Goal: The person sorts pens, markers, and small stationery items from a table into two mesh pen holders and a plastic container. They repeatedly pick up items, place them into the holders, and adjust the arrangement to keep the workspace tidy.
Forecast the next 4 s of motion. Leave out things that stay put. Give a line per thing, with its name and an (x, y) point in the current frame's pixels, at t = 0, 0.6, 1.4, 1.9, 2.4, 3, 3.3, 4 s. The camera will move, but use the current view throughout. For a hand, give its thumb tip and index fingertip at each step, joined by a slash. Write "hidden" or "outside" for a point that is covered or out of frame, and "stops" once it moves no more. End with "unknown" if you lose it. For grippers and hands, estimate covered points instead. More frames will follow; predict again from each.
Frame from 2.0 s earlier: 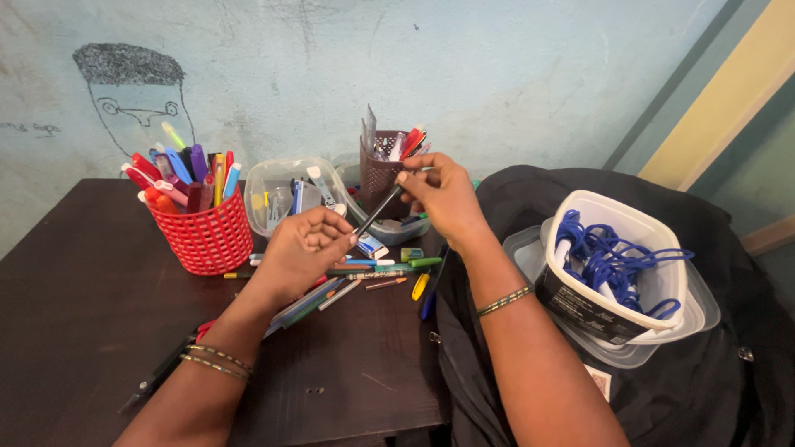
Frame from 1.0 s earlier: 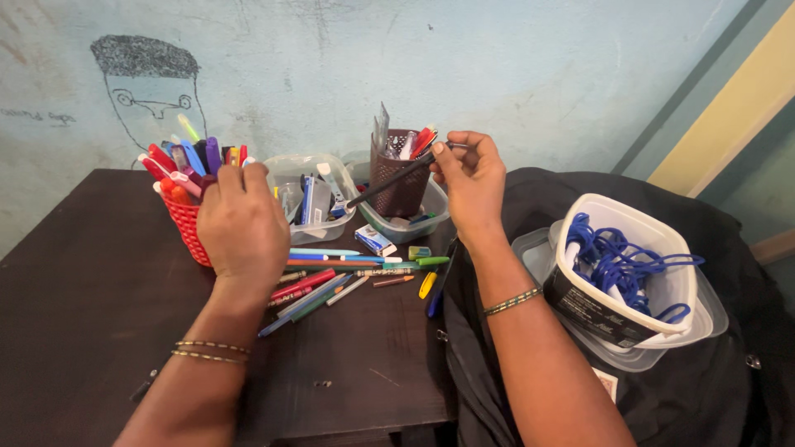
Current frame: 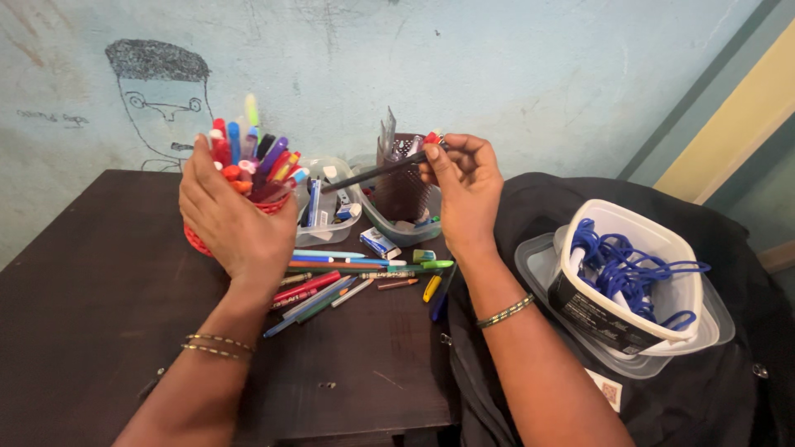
red mesh pen holder: (230, 214) (246, 214) (246, 215) (242, 214) stops
black pen: (376, 170) (367, 179) (331, 196) hidden hidden hidden hidden hidden
orange pencil: (338, 266) (338, 266) (338, 266) (338, 266) (338, 266) (335, 265) (336, 267) (342, 210)
left hand: (287, 186)/(199, 142) (310, 202)/(239, 139) (306, 199)/(241, 140) (302, 193)/(226, 139) (297, 192)/(222, 141) (298, 194)/(221, 142) (296, 194)/(221, 142) (301, 197)/(227, 142)
right hand: (434, 150)/(446, 139) (410, 165)/(426, 157) (344, 221)/(336, 187) (374, 235)/(377, 232) (385, 261)/(377, 256) (380, 271)/(377, 266) (379, 273)/(377, 265) (377, 195)/(373, 186)

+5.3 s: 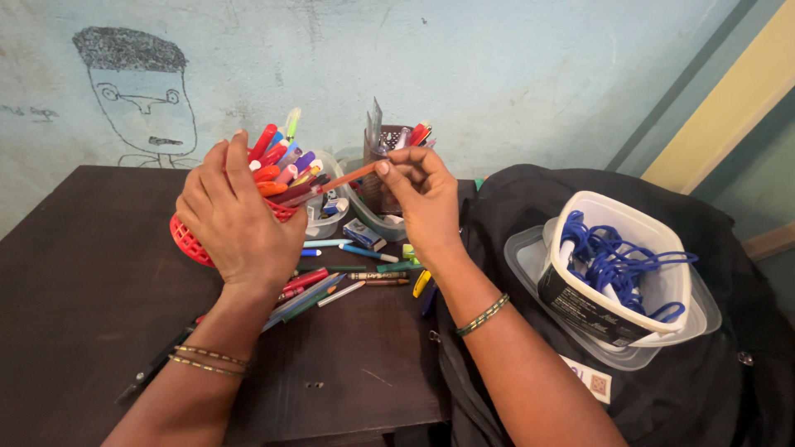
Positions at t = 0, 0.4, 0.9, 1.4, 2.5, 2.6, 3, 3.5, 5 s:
orange pencil: (338, 181) (314, 206) (315, 206) hidden hidden hidden hidden hidden hidden
pale blue pencil: (308, 246) (308, 246) (308, 246) (308, 246) (308, 246) (308, 246) (308, 246) (299, 247) (321, 181)
translucent blue pen: (302, 304) (302, 304) (302, 304) (302, 304) (319, 291) (328, 293) stops
short green pencil: (308, 303) hidden hidden hidden (333, 292) (346, 294) stops
left hand: (298, 201)/(239, 134) (313, 210)/(251, 138) (315, 210)/(255, 137) (322, 212)/(253, 139) (270, 187)/(174, 135) (271, 189)/(175, 135) (270, 187)/(176, 133) (271, 189)/(178, 134) (290, 199)/(214, 133)
right hand: (382, 166)/(389, 161) (330, 212)/(332, 203) (334, 209)/(333, 205) (325, 217)/(332, 215) (355, 288)/(348, 269) (355, 280)/(351, 268) (348, 239)/(335, 235) (345, 259)/(335, 257) (388, 162)/(375, 159)

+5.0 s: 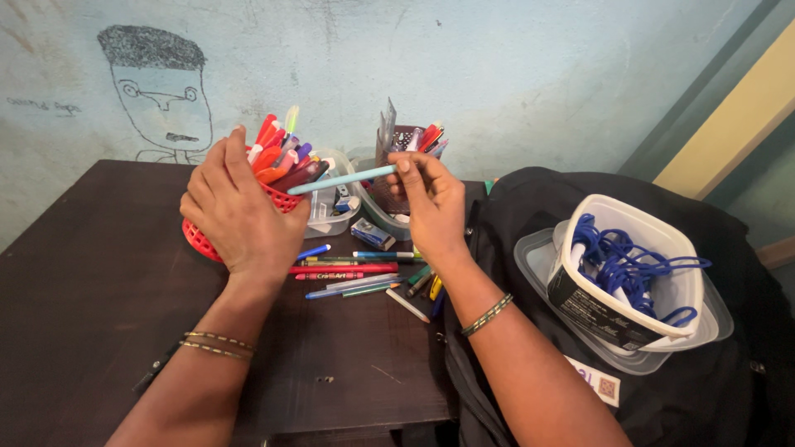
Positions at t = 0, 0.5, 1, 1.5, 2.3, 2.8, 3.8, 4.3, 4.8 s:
pale blue pencil: (344, 179) (342, 185) (341, 186) (325, 191) (317, 195) (316, 194) (313, 193) stops
long dark green pencil: hidden hidden hidden hidden hidden hidden (366, 245) (350, 236) (385, 177)
left hand: (306, 197)/(236, 130) (318, 205)/(253, 133) (322, 203)/(259, 133) (321, 201)/(260, 133) (326, 204)/(258, 134) (326, 201)/(256, 134) (325, 200)/(256, 133) stops
right hand: (404, 163)/(391, 159) (393, 170)/(380, 162) (389, 171)/(398, 166) (361, 195)/(356, 176) (370, 229)/(379, 226) (396, 257)/(391, 255) (390, 266)/(387, 258) (373, 245)/(376, 236) (390, 181)/(392, 175)

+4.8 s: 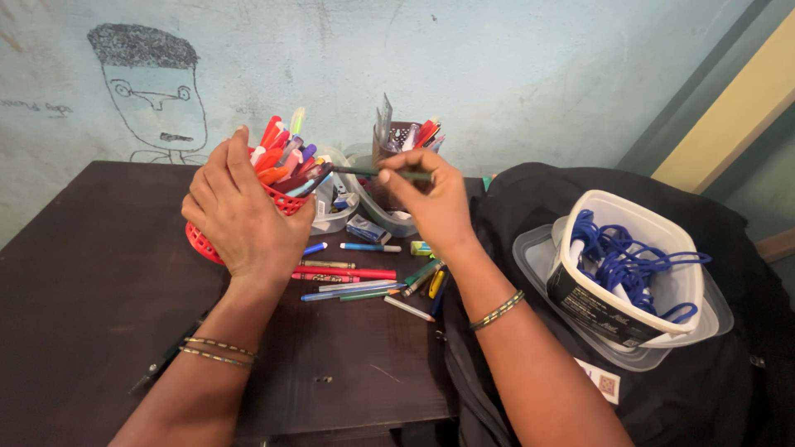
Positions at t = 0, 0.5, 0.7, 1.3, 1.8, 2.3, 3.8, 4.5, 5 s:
red mesh pen holder: (244, 217) (244, 217) (244, 217) (246, 217) (251, 219) (243, 217) (213, 217) stops
long dark green pencil: (379, 173) (394, 159) (373, 167) (357, 172) (334, 182) (313, 180) (230, 171) stops
left hand: (312, 198)/(241, 131) (313, 198)/(241, 130) (312, 200)/(242, 130) (318, 203)/(251, 130) (322, 205)/(256, 131) (311, 198)/(238, 129) (354, 231)/(363, 211) (334, 227)/(344, 214) (298, 220)/(300, 215)
right hand: (384, 177)/(386, 170) (443, 142)/(452, 126) (430, 145)/(430, 134) (402, 156)/(416, 137) (372, 178)/(374, 167) (366, 191)/(353, 171) (394, 192)/(383, 187) (379, 236)/(367, 232) (373, 236)/(374, 233)

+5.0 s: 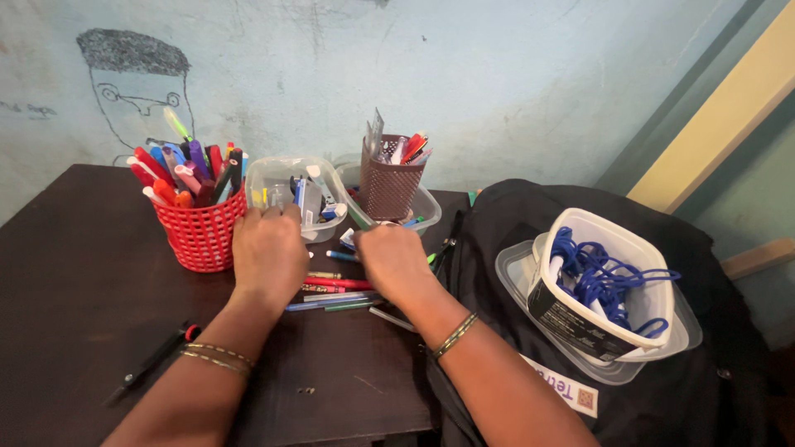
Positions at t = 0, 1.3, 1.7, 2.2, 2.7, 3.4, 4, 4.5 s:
blue and white eraser box: (352, 238) (345, 222) (294, 193) (287, 210) (281, 224) stops
clear pen with blue cap: (421, 313) (421, 313) (421, 313) (421, 313) (421, 313) (395, 299) (379, 254) (362, 220)
translucent blue pen: (330, 303) (330, 303) (330, 303) (330, 303) (330, 303) (290, 314) (306, 314) (318, 314)
left hand: (289, 233)/(291, 228) (336, 238)/(339, 205) (303, 213)/(277, 191) (309, 222)/(277, 207) (411, 339)/(418, 300) (402, 308)/(403, 280) (375, 257)/(368, 247) (353, 224)/(340, 189)
right hand: (363, 250)/(364, 247) (347, 236)/(354, 208) (360, 216)/(361, 209) (382, 238)/(394, 232) (421, 270)/(417, 243) (426, 249)/(421, 242) (411, 261)/(410, 241) (370, 240)/(370, 224)

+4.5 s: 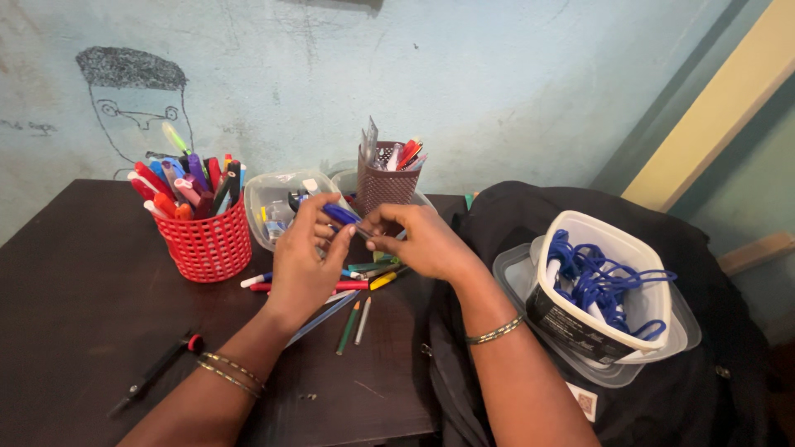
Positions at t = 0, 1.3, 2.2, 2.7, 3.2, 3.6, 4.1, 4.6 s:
red mesh pen holder: (206, 240) (220, 216) (261, 215) (264, 218) (262, 217) (209, 222) (210, 233) (210, 233)
long dark green pencil: (221, 192) (254, 187) (345, 188) (343, 199) (323, 191) (234, 168) hidden hidden
clear pen with blue cap: (360, 226) (397, 186) (372, 187) (331, 208) (317, 199) (236, 173) (225, 185) (225, 185)
left hand: (351, 230)/(339, 196) (273, 193)/(164, 146) (329, 216)/(254, 144) (332, 217)/(257, 148) (323, 200)/(231, 149) (257, 190)/(136, 159) (264, 189)/(152, 151) (381, 295)/(377, 271)
right hand: (369, 245)/(368, 230) (403, 175)/(443, 138) (397, 177)/(430, 157) (369, 200)/(360, 184) (374, 197)/(371, 173) (391, 198)/(387, 192) (406, 193)/(406, 194) (416, 270)/(411, 262)

